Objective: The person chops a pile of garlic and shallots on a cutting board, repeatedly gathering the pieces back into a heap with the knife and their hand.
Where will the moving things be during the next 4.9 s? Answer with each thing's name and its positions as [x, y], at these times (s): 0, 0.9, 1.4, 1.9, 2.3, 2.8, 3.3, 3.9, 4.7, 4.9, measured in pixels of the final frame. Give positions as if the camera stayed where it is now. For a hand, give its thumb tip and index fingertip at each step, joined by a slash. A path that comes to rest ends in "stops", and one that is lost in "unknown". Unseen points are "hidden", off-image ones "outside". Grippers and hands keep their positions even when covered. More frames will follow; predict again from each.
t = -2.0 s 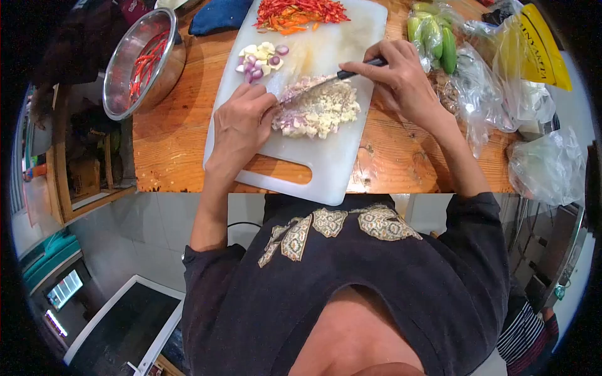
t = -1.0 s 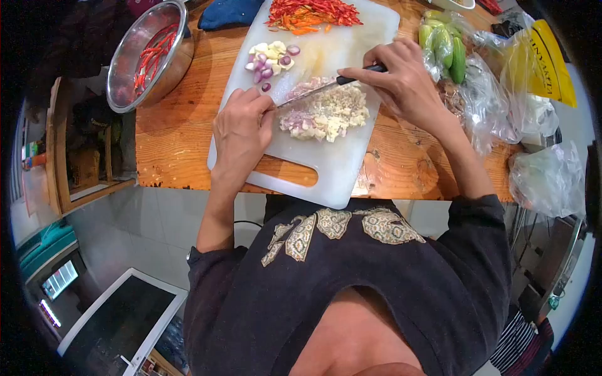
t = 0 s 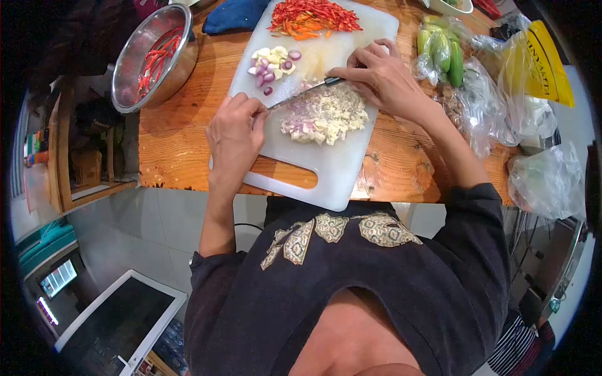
black-handled kitchen knife: [320, 86] [353, 89] [354, 113] [349, 132] [339, 143] [363, 133] [349, 100] [324, 136] [348, 107] [345, 100]
left hand: [261, 112]/[258, 111] [287, 104]/[287, 102] [286, 112]/[289, 104] [274, 133]/[280, 127] [275, 147]/[276, 145] [303, 158]/[305, 155] [291, 140]/[292, 136] [259, 138]/[259, 134] [283, 117]/[285, 110] [280, 117]/[281, 110]
right hand: [355, 83]/[332, 76] [391, 93]/[371, 78] [388, 129]/[373, 105] [386, 149]/[369, 126] [373, 154]/[359, 136] [403, 130]/[385, 116] [391, 92]/[367, 78] [365, 152]/[345, 131] [393, 115]/[377, 97] [387, 105]/[367, 88]

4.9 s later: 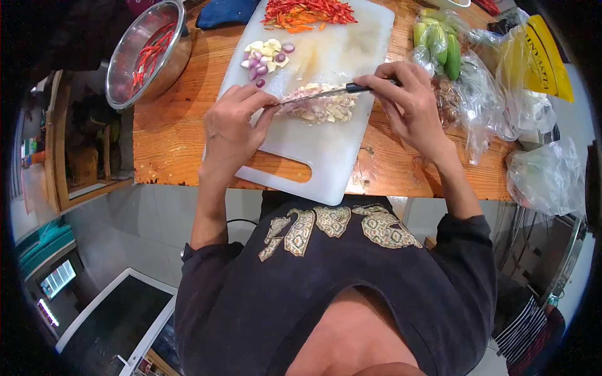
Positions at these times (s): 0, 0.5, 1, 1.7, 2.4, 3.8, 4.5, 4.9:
black-handled kitchen knife: [339, 91] [332, 96] [334, 104] [328, 89] [335, 100] [317, 65] [334, 97] [329, 110]
left hand: [273, 110]/[274, 102] [270, 114]/[269, 110] [271, 117]/[269, 115] [268, 113]/[268, 111] [271, 114]/[271, 111] [264, 94]/[263, 92] [271, 109]/[272, 106] [268, 117]/[268, 113]
right hand: [382, 96]/[361, 79] [374, 102]/[350, 86] [374, 115]/[355, 96] [368, 90]/[342, 77] [379, 106]/[353, 89] [357, 60]/[331, 49] [373, 110]/[348, 88] [370, 126]/[345, 101]

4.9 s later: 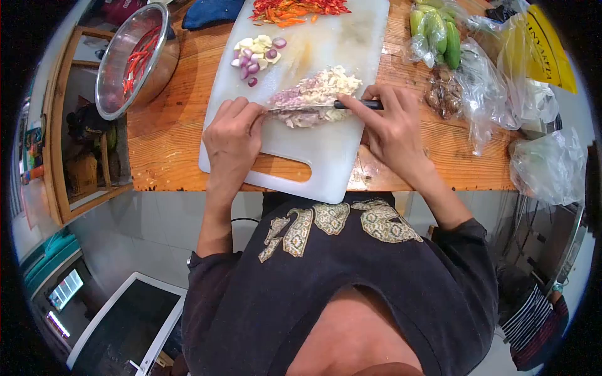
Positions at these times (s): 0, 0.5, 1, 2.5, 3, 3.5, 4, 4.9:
black-handled kitchen knife: [325, 106] [327, 87] [318, 81] [322, 77] [317, 70] [331, 85] [354, 78] [341, 67]
left hand: [262, 117]/[262, 113] [261, 107]/[261, 105] [263, 125]/[261, 124] [272, 126]/[270, 125] [269, 122]/[268, 121] [271, 113]/[270, 110] [286, 106]/[284, 104] [282, 95]/[280, 96]
right hand: [369, 121]/[341, 97] [370, 91]/[337, 71] [360, 74]/[326, 64] [361, 68]/[330, 61] [351, 59]/[320, 53] [375, 87]/[342, 72] [397, 80]/[371, 61] [381, 68]/[351, 55]

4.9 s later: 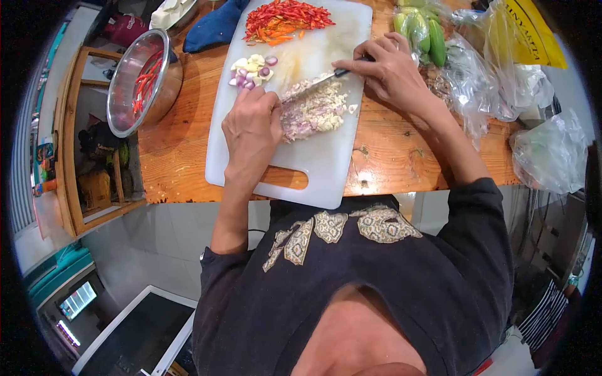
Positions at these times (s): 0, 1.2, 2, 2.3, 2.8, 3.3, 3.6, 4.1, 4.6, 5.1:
black-handled kitchen knife: [327, 78] [330, 112] [334, 116] [324, 115] [343, 129] [332, 109] [359, 130] [323, 96] [295, 146] [325, 90]
pile of chopped garlic and shallots: [313, 109] [299, 114] [300, 110] [296, 114] [296, 112] [293, 106] stops
left hand: [276, 109]/[274, 110] [293, 63]/[288, 63] [304, 66]/[297, 64] [262, 86]/[262, 81] [292, 161]/[290, 157] [271, 141]/[270, 136] [307, 160]/[308, 156] [279, 139]/[276, 134] [242, 140]/[241, 137] [260, 104]/[257, 98]
right hand: [367, 74]/[336, 65] [344, 146]/[342, 116] [346, 149]/[346, 120] [361, 145]/[346, 116] [392, 122]/[356, 111] [388, 105]/[348, 89] [412, 124]/[374, 109] [369, 85]/[333, 75] [337, 161]/[314, 140] [376, 98]/[349, 78]

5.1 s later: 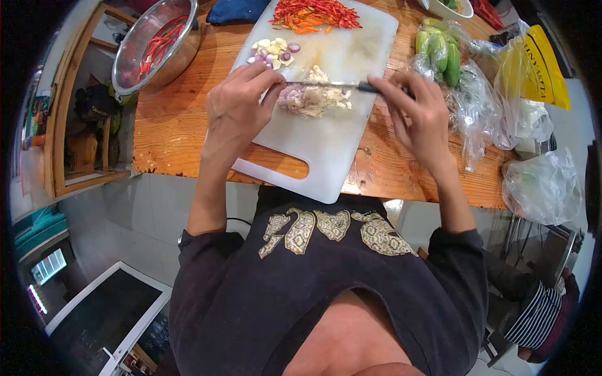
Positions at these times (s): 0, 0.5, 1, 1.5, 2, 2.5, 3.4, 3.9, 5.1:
black-handled kitchen knife: [348, 86] [348, 61] [312, 61] [335, 64] [362, 104] [342, 82] [330, 96] [326, 101] [328, 117]
left hand: [280, 86]/[279, 78] [294, 64]/[291, 60] [264, 94]/[261, 92] [288, 104]/[284, 101] [311, 133]/[309, 130] [282, 113]/[281, 108] [267, 104]/[267, 102] stops
right hand: [393, 103]/[374, 79] [385, 71]/[368, 53] [348, 52]/[324, 42] [372, 54]/[347, 44] [398, 101]/[380, 89] [381, 82]/[359, 65] [373, 115]/[346, 86] [366, 119]/[344, 92] [364, 144]/[343, 113]

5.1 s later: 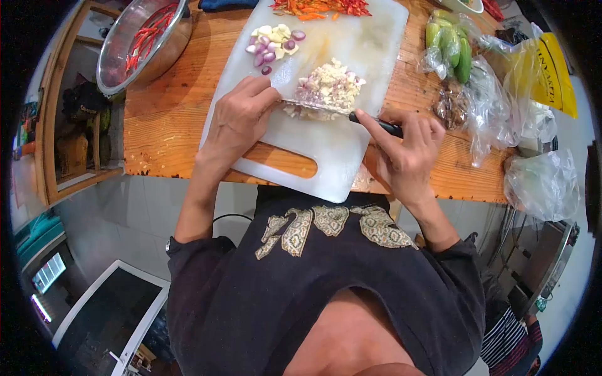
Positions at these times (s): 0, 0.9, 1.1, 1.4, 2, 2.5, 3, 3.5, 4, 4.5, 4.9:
black-handled kitchen knife: [342, 114] [343, 89] [344, 86] [340, 80] [339, 55] [342, 88] [340, 91] [339, 98] [335, 96] [336, 90] [336, 96]
left hand: [272, 102]/[270, 99] [276, 99]/[275, 95] [274, 93]/[273, 88] [275, 99]/[274, 95] [278, 71]/[280, 66] [271, 95]/[278, 86] [270, 96]/[275, 91] [266, 102]/[269, 97] [264, 95]/[267, 92] stops
right hand: [379, 142]/[360, 111] [381, 109]/[360, 86] [386, 99]/[362, 78] [386, 90]/[360, 70] [380, 62]/[355, 45] [380, 104]/[359, 82] [379, 107]/[357, 82] [379, 119]/[354, 90] [372, 114]/[350, 90] [374, 108]/[351, 81] [374, 113]/[350, 88]

